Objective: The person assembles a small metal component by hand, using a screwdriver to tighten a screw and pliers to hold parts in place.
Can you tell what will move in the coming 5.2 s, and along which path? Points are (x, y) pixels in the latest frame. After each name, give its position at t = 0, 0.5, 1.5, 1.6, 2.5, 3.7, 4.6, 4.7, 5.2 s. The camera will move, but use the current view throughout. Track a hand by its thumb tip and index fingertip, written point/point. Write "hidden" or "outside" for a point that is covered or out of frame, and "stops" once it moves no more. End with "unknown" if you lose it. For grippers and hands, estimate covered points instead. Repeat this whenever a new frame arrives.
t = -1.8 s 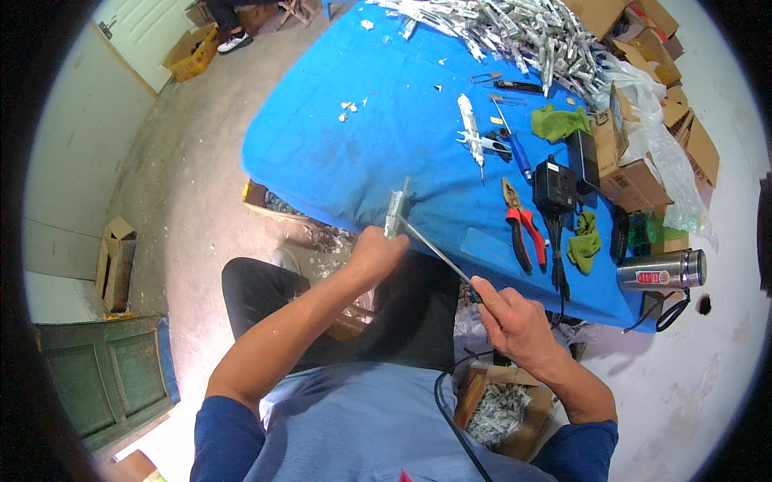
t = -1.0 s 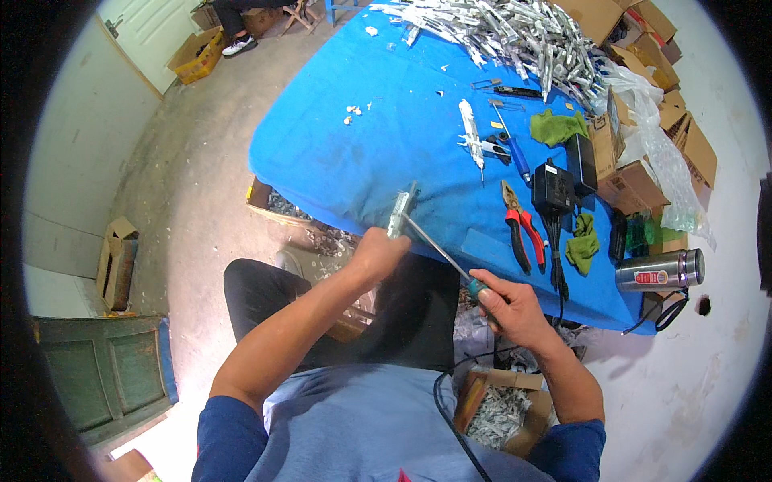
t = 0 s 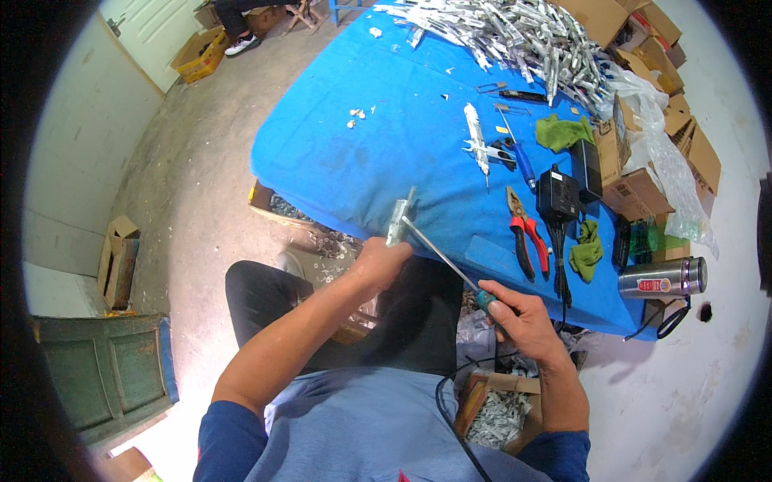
small metal motor assembly: (398, 222) (398, 220) (376, 232) (373, 237) (385, 334) (379, 354) (356, 349) (358, 350) (364, 345)
teal-handled screwdriver: (472, 286) (477, 274) (483, 200) (464, 185) (457, 181) stops
left hand: (406, 250)/(396, 260) (406, 246)/(397, 261) (390, 261)/(386, 278) (387, 266)/(383, 285) (369, 315)/(378, 361) (379, 319)/(396, 333) (353, 299)/(362, 321) (354, 299)/(364, 320) (356, 303)/(365, 326)
right hand: (492, 306)/(482, 285) (494, 294)/(485, 274) (488, 232)/(498, 203) (472, 219)/(481, 194) (409, 305)/(391, 302) (396, 318)/(388, 321) (398, 375)/(395, 360) (394, 375)/(393, 359) (379, 378)/(384, 368)

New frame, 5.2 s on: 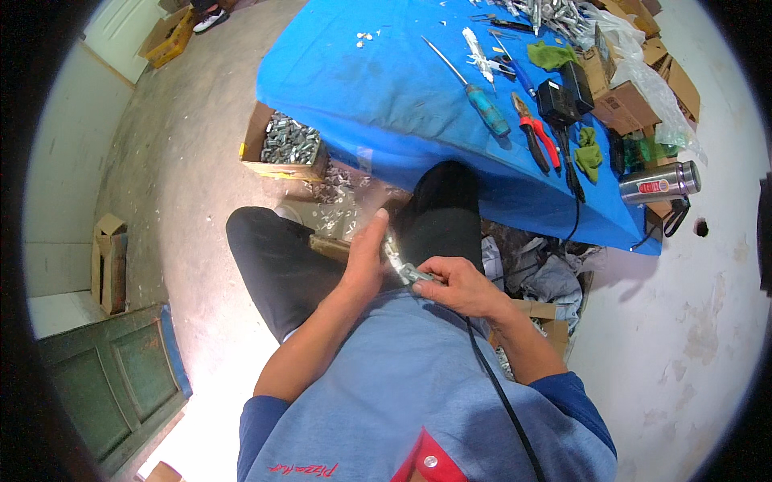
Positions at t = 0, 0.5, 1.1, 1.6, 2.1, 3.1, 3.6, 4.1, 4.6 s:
small metal motor assembly: (394, 257) (414, 259) (435, 243) (435, 242) (442, 263) (412, 244) (427, 260) (435, 267) (440, 265)
gray plastic frame strip: (417, 276) (456, 255) (452, 242) (447, 242) (452, 268) (456, 254) hidden hidden hidden
white plastic shaft tip: hidden (442, 248) (445, 228) (443, 228) (453, 255) (419, 228) (439, 235) (449, 245) (458, 252)
left hand: (380, 213)/(392, 239) (398, 242)/(407, 260) (438, 253)/(431, 280) (440, 249)/(430, 278) (436, 269)/(421, 296) (429, 255)/(418, 268) (427, 240)/(420, 283) (423, 236)/(434, 288) (432, 254)/(439, 281)
right hand: (417, 289)/(418, 281) (458, 272)/(465, 253) (452, 255)/(464, 249) (448, 249)/(455, 253) (456, 270)/(463, 275) (467, 263)/(469, 251) (543, 344)/(551, 340) (456, 243)/(446, 236) (470, 242)/(466, 235)

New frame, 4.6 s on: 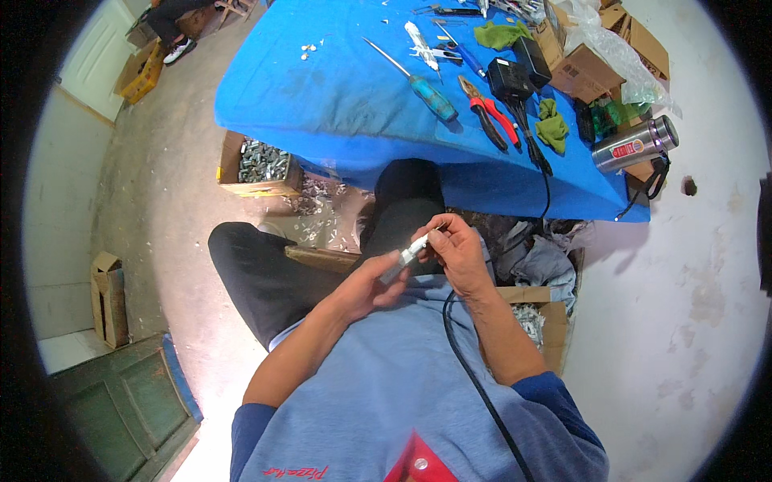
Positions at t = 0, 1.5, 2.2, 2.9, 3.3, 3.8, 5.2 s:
white plastic shaft tip: (420, 243) hidden hidden hidden hidden hidden (418, 273)
left hand: (393, 249)/(405, 275) (425, 272)/(411, 294) (412, 260)/(398, 281) (434, 275)/(424, 284) (431, 278)/(424, 284) (426, 275)/(416, 283) (409, 280)/(398, 279)
right hand: (431, 232)/(427, 226) (431, 266)/(428, 253) (419, 257)/(419, 247) (430, 263)/(433, 260) (432, 265)/(433, 261) (433, 266)/(435, 259) (414, 283)/(430, 277)

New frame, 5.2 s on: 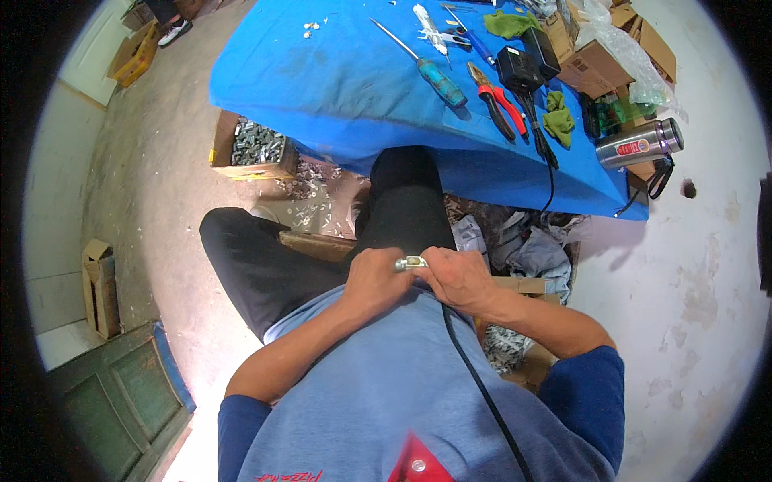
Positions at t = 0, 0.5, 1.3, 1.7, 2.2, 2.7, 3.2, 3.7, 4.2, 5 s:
small metal motor assembly: (407, 263) (402, 252) (399, 249) (380, 242) (379, 241) (372, 238) (377, 237) (372, 235) (372, 234) (378, 235)
red and black pliers: (493, 95) (493, 95) (493, 95) (493, 95) (493, 95) (495, 95) (494, 95) (533, 156) (456, 242) (419, 254)
white plastic shaft tip: (420, 261) (432, 224) hidden hidden hidden hidden hidden hidden hidden hidden
left hand: (411, 268)/(398, 268) (415, 251)/(404, 264) (419, 248)/(404, 267) (402, 240)/(395, 258) (398, 239)/(390, 257) (387, 234)/(378, 256) (390, 234)/(383, 253) (385, 232)/(379, 251) (386, 231)/(379, 248) (384, 238)/(377, 243)
right hand: (416, 272)/(432, 266) (433, 232)/(423, 244) (509, 286)/(513, 281) (481, 175)/(488, 162) (474, 104)/(490, 88) (501, 109)/(526, 99) (490, 119)/(514, 99) (549, 165)/(516, 159) (452, 274)/(427, 240) (425, 279)/(429, 236)

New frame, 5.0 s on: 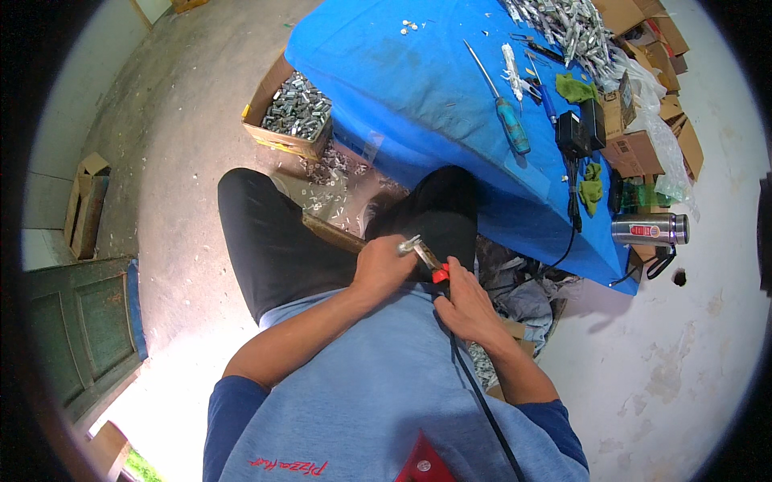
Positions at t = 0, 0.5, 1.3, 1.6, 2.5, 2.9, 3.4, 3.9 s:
small metal motor assembly: (408, 246) (406, 245) (411, 254) (412, 268) (417, 267) (416, 265) (406, 256) (408, 247)
red and black pliers: (440, 275) (436, 273) (446, 281) (445, 288) (456, 274) (459, 273) (451, 270) (448, 262)
left hand: (413, 251)/(403, 253) (413, 250)/(402, 253) (430, 266)/(417, 273) (429, 283)/(403, 292) (430, 285)/(412, 292) (428, 282)/(410, 289) (421, 272)/(405, 277) (426, 264)/(407, 270)
right hand: (442, 299)/(454, 260) (439, 297)/(449, 265) (444, 302)/(438, 293) (449, 310)/(439, 300) (465, 290)/(460, 252) (471, 283)/(467, 246) (467, 280)/(466, 259) (454, 279)/(459, 244)

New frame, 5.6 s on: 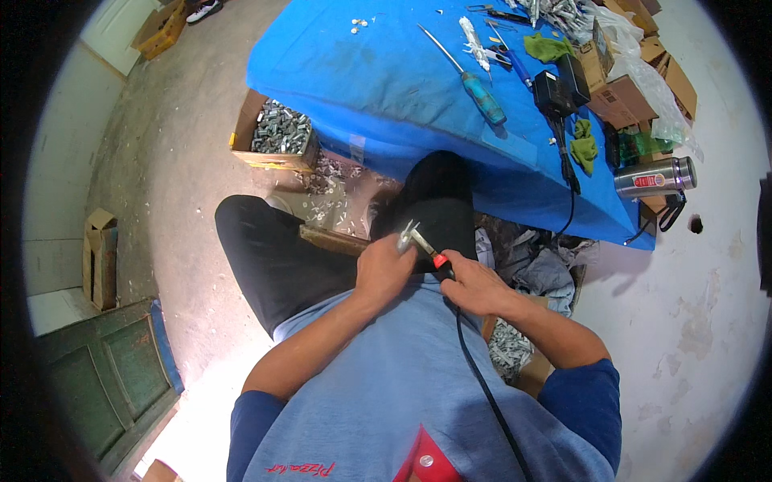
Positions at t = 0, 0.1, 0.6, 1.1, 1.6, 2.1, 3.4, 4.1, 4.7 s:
right hand: (446, 284)/(445, 262) (446, 284)/(445, 262) (443, 280)/(446, 264) (442, 279)/(450, 264) (444, 275)/(451, 262) (453, 280)/(456, 258) (435, 277)/(436, 266) (458, 287)/(450, 257) (444, 282)/(447, 243)

